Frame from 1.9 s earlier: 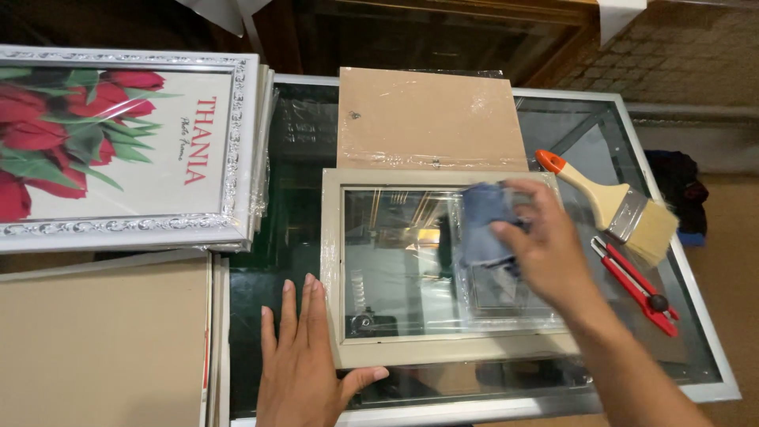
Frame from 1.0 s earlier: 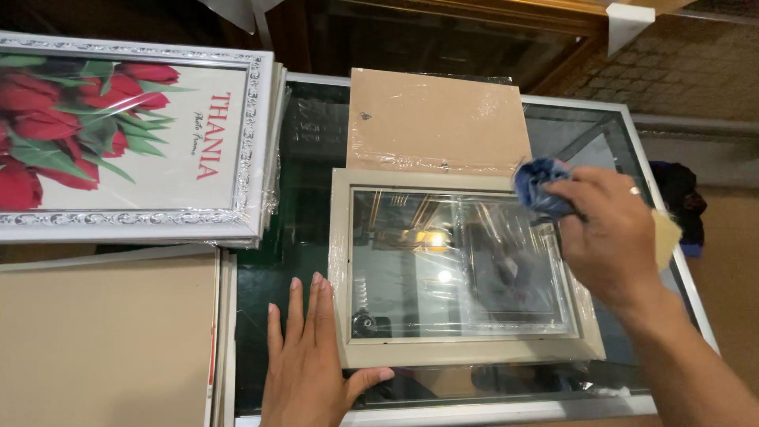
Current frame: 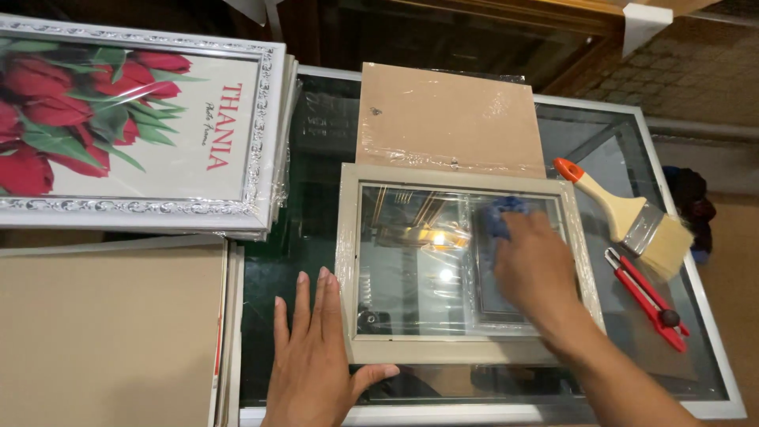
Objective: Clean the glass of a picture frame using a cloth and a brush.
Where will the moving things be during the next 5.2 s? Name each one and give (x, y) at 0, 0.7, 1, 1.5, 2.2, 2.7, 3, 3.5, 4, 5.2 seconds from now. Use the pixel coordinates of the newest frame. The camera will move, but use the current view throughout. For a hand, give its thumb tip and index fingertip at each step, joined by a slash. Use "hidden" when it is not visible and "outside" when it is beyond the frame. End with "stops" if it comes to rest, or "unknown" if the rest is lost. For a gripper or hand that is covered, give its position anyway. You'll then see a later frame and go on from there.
blue denim cloth: (508, 217) (376, 279) (425, 260) (431, 316) (484, 285) (511, 309) (494, 229) (479, 313) (520, 274) (400, 240)
left hand: (399, 368)/(333, 279) (395, 367)/(331, 278) (394, 363)/(330, 276) (397, 360)/(339, 275) (389, 360)/(333, 276) (387, 358)/(332, 274) (389, 357)/(330, 276) (391, 360)/(334, 276) stops
right hand: (507, 243)/(506, 218) (428, 295)/(383, 277) (467, 272)/(432, 255) (468, 318)/(434, 320) (525, 294)/(488, 280) (557, 322)/(518, 306) (535, 239)/(502, 226) (515, 325)/(479, 318) (561, 288)/(527, 278) (437, 257)/(404, 241)

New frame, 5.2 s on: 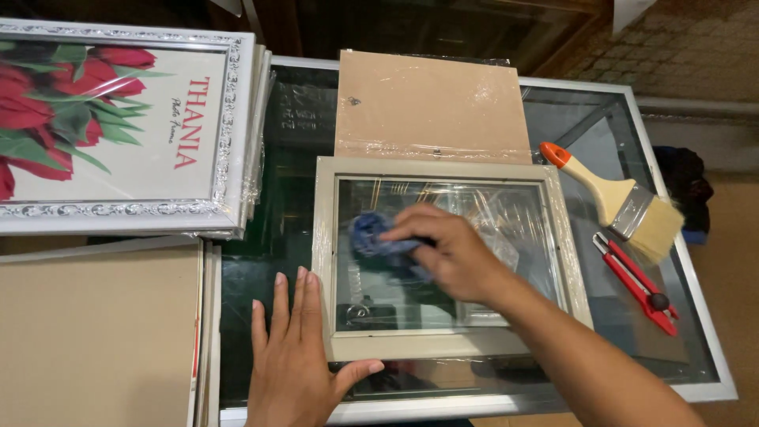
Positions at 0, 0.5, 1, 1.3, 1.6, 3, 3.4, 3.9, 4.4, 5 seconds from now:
blue denim cloth: (382, 240) (356, 232) (511, 205) (368, 197) (348, 271) (370, 211) (466, 199) (382, 224) (539, 239) (534, 255)
right hand: (421, 256)/(385, 241) (394, 245)/(357, 236) (520, 219)/(515, 191) (388, 209)/(370, 186) (378, 288)/(345, 280) (384, 225)/(369, 194) (465, 215)/(466, 205) (374, 259)/(380, 239) (538, 268)/(544, 233) (541, 282)/(542, 247)

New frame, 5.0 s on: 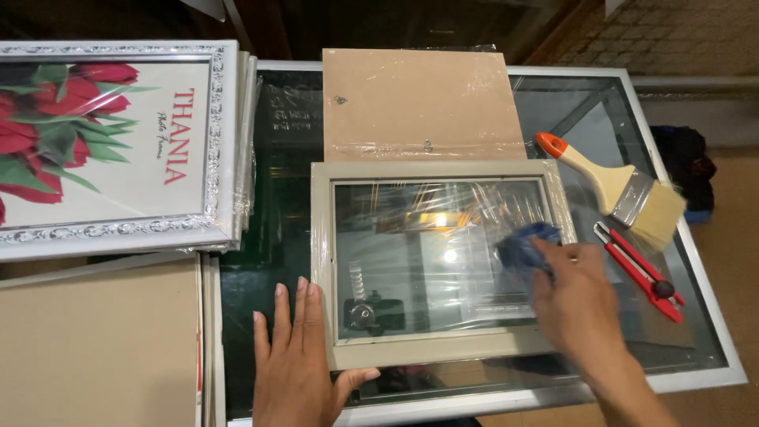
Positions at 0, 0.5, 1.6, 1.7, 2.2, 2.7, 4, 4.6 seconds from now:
blue denim cloth: (529, 249) (398, 243) (412, 224) (348, 286) (351, 283) (352, 312) (399, 316) (355, 193)
left hand: (380, 371)/(313, 289) (378, 374)/(311, 291) (381, 371)/(311, 289) (382, 372)/(311, 291) (380, 370)/(308, 292) (379, 368)/(308, 290) (374, 336)/(364, 257) (355, 206)/(340, 182)
right hand: (538, 276)/(537, 241) (414, 271)/(399, 238) (421, 255)/(407, 224) (377, 323)/(347, 290) (399, 299)/(348, 285) (397, 316)/(353, 317) (410, 312)/(410, 288) (535, 183)/(544, 168)

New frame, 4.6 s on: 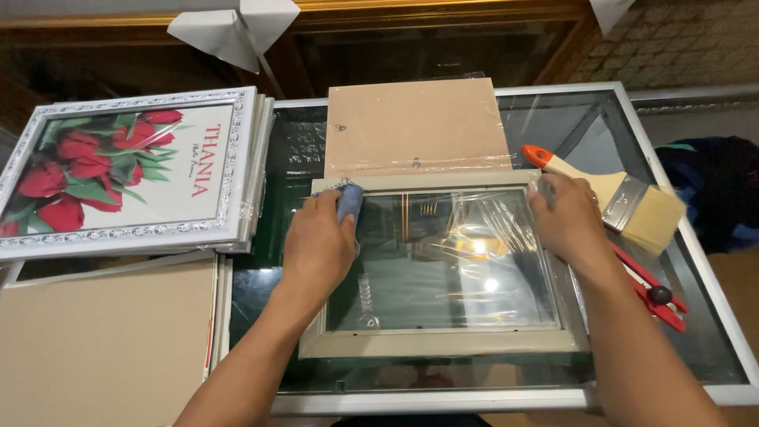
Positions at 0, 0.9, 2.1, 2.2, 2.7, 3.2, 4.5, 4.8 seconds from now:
blue denim cloth: (349, 206) (470, 196) (531, 290) (528, 287) (393, 291) (364, 263) (514, 260) (387, 268)
beige picture frame with glass: (439, 261) (431, 265) (432, 264) (428, 263) (434, 265) (420, 269) stops
left hand: (348, 218)/(337, 197) (468, 219)/(463, 203) (531, 294)/(525, 302) (536, 294)/(521, 300) (390, 315)/(378, 319) (343, 271)/(346, 229) (358, 363)/(292, 287) (370, 373)/(296, 293)
right hand: (530, 195)/(543, 180) (541, 195)/(536, 177) (533, 204)/(535, 174) (534, 203)/(536, 174) (533, 203)/(537, 176) (442, 287)/(430, 231) (512, 266)/(545, 215) (393, 288)/(396, 276)

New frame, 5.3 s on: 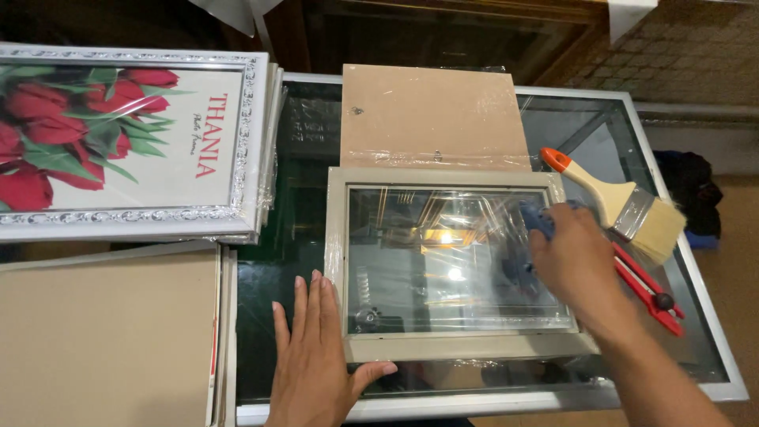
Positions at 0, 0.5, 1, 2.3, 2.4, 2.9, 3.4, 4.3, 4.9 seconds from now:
blue denim cloth: (541, 225) (463, 208) (370, 228) (381, 215) (381, 259) (406, 214) (442, 197) (499, 279) (543, 302)
right hand: (537, 235)/(547, 219) (463, 220)/(459, 196) (373, 246)/(367, 225) (400, 230)/(377, 218) (412, 279)/(378, 264) (433, 230)/(407, 217) (468, 215)/(445, 200) (529, 294)/(503, 286) (584, 313)/(541, 310)

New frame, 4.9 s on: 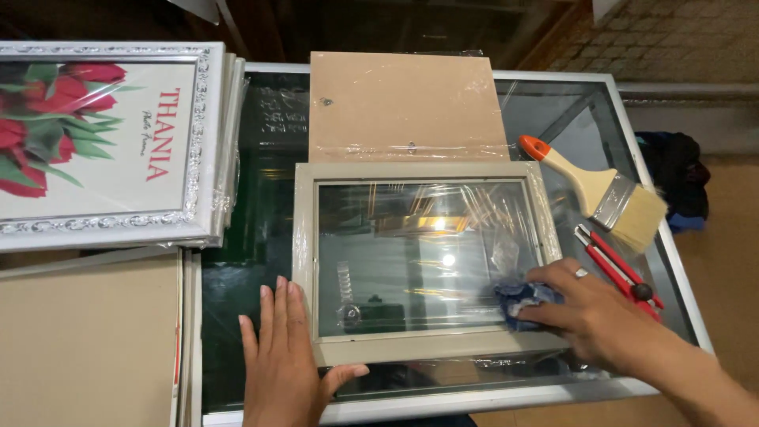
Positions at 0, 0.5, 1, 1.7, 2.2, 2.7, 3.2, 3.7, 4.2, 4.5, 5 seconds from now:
blue denim cloth: (524, 304) (422, 273) (331, 287) (327, 253) (370, 250) (459, 204) (331, 270) (328, 190) (507, 188) (517, 210) (518, 292)
left hand: (367, 365)/(292, 285) (366, 367)/(291, 288) (368, 370)/(290, 290) (374, 374)/(262, 294) (378, 374)/(292, 293) (381, 369)/(290, 290) (372, 370)/(287, 289) (375, 365)/(297, 287) stops
right hand: (564, 314)/(521, 311) (448, 283)/(416, 282) (368, 296)/(326, 292) (354, 272)/(321, 258) (396, 263)/(363, 258) (486, 227)/(456, 211) (359, 296)/(328, 284) (332, 221)/(328, 199) (516, 208)/(500, 190) (529, 215)/(515, 208) (538, 313)/(513, 299)

